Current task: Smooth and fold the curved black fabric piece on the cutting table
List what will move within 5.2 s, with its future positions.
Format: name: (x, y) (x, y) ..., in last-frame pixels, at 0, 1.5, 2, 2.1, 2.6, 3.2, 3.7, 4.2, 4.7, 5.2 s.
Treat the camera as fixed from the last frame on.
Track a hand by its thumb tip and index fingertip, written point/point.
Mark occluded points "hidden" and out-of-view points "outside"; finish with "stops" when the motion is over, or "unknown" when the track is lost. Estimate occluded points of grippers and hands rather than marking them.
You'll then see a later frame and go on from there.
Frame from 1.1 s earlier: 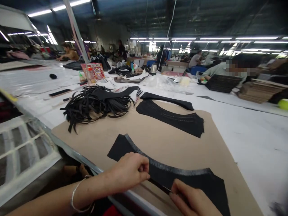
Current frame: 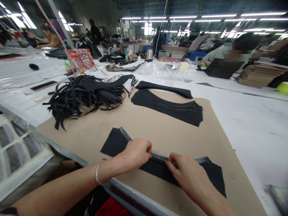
curved black fabric piece with grey edge: (158, 168) (157, 167) (157, 167) (156, 167) (156, 168) (153, 167) (153, 166) (149, 166) (147, 165) (146, 165)
left hand: (147, 155)/(148, 156) (145, 152)/(146, 155) (145, 152)/(145, 155) (145, 152)/(146, 155) (145, 152)/(146, 155) (145, 152)/(146, 149) (147, 169)/(163, 165) (150, 171)/(165, 165) (152, 172)/(169, 165) (166, 175)/(181, 168)
right hand: (170, 160)/(172, 168) (165, 159)/(166, 167) (165, 159)/(166, 166) (165, 159)/(166, 166) (164, 160)/(166, 167) (165, 160)/(168, 163) (172, 163)/(177, 164) (188, 164)/(191, 169) (187, 165)/(189, 169) (185, 164)/(192, 165)

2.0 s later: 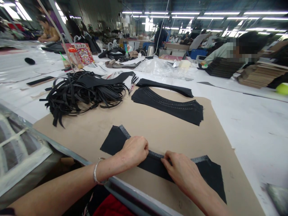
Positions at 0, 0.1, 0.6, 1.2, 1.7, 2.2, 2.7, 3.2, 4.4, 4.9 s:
curved black fabric piece with grey edge: (156, 165) (156, 165) (156, 166) (153, 165) (152, 164) (149, 164) (147, 163) (146, 163) (141, 163) (141, 163)
left hand: (145, 150)/(146, 153) (145, 150)/(146, 153) (145, 151)/(146, 154) (145, 151)/(147, 148) (148, 168)/(164, 164) (150, 169)/(166, 163) (153, 170)/(170, 164) (167, 174)/(182, 166) (175, 173)/(188, 166) (177, 174)/(188, 166)
right hand: (165, 158)/(167, 165) (165, 158)/(167, 165) (165, 158)/(167, 165) (166, 159)/(168, 161) (173, 162)/(178, 163) (189, 163)/(192, 168) (187, 163)/(189, 168) (185, 162)/(193, 164) (204, 160)/(207, 163) (208, 159)/(208, 159)

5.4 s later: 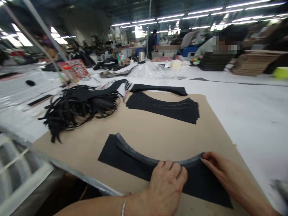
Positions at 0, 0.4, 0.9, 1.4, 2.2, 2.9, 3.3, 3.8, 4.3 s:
curved black fabric piece with grey edge: (158, 173) (155, 176) (147, 173) (147, 171) (147, 171) (144, 168) (142, 166) stops
narrow black fabric strip: (158, 167) (155, 168) (148, 165) (149, 165) (149, 164) (146, 161) (144, 159) (142, 160) (142, 160)
left hand: (182, 181)/(185, 170) (147, 166)/(154, 165) (127, 153)/(128, 153) (128, 151)/(127, 152) (126, 149)/(124, 143) (119, 142)/(119, 139) (120, 142)/(118, 138) (115, 139)/(116, 139) (116, 139)/(116, 138)
right hand: (203, 159)/(205, 162) (169, 172)/(161, 166) (157, 173)/(146, 163) (158, 173)/(145, 163) (142, 169)/(130, 155) (144, 169)/(131, 155) (137, 164)/(127, 153) (130, 158)/(122, 148) (129, 159)/(121, 148)

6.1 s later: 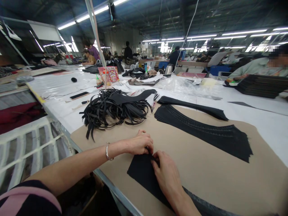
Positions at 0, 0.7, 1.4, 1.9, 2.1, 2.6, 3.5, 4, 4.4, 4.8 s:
curved black fabric piece with grey edge: (178, 198) (177, 197) (183, 198) outside (201, 215) outside (197, 215) outside outside outside
narrow black fabric strip: (181, 192) (180, 191) (186, 193) (192, 199) (195, 201) (201, 208) (199, 206) (202, 207) (204, 210) (205, 210)
left hand: (147, 151)/(151, 156) (140, 147)/(150, 154) (145, 151)/(154, 153) unknown
right hand: (157, 160)/(154, 160) (157, 165)/(150, 160) (159, 167)/(151, 158) (155, 167)/(157, 159) (161, 174)/(160, 165) (165, 176)/(164, 175) (168, 180)/(165, 180) (175, 186)/(169, 189) (184, 194)/(177, 197) (186, 197)/(180, 201)

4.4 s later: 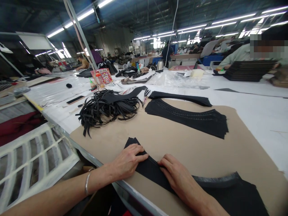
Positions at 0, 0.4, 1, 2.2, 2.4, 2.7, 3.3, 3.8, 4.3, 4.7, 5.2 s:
curved black fabric piece with grey edge: (176, 183) (176, 183) (177, 185) (176, 189) (174, 190) (176, 193) (181, 195) (183, 196) (177, 199) (176, 198) (178, 201)
narrow black fabric strip: (178, 175) (178, 175) (179, 177) (177, 180) (175, 181) (177, 181) (181, 184) (184, 185) (179, 187) (178, 186) (180, 188)
left hand: (140, 159)/(149, 158) (146, 159)/(156, 157) (148, 171)/(161, 167) (165, 187)/(171, 177) (160, 182)/(166, 177) (167, 181)/(175, 179) (168, 189)/(180, 183) (173, 189)/(188, 186) (176, 197)/(188, 195) (183, 192)/(195, 198) (190, 202)/(200, 202)
right hand: (163, 167)/(158, 169) (165, 168)/(161, 173) (173, 174)/(170, 178) (177, 180)/(175, 184) (177, 183)/(176, 187) (178, 183)/(177, 186) (189, 188)/(189, 193) (198, 192)/(195, 195) (192, 197)/(193, 198) (197, 200)/(197, 201) (213, 208)/(212, 213)

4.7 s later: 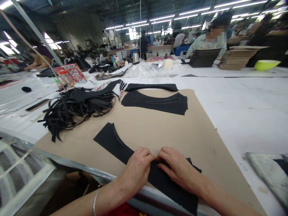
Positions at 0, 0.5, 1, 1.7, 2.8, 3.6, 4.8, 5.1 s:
curved black fabric piece with grey edge: (144, 168) (145, 170) (145, 169) (143, 167) (143, 167) (142, 166) (140, 165) (139, 164)
left hand: (149, 162)/(158, 163) (153, 168)/(162, 165) (154, 170)/(165, 164) (161, 168)/(170, 166) (169, 174)/(181, 167) (171, 172)/(182, 164) (171, 173)/(185, 164) (171, 173)/(186, 164)
right hand: (159, 164)/(159, 165) (169, 166)/(168, 169) (176, 168)/(177, 173) (180, 169)/(179, 168) (189, 168)/(183, 168) (196, 169)/(189, 170) (201, 178)/(189, 165) (202, 181)/(190, 166)

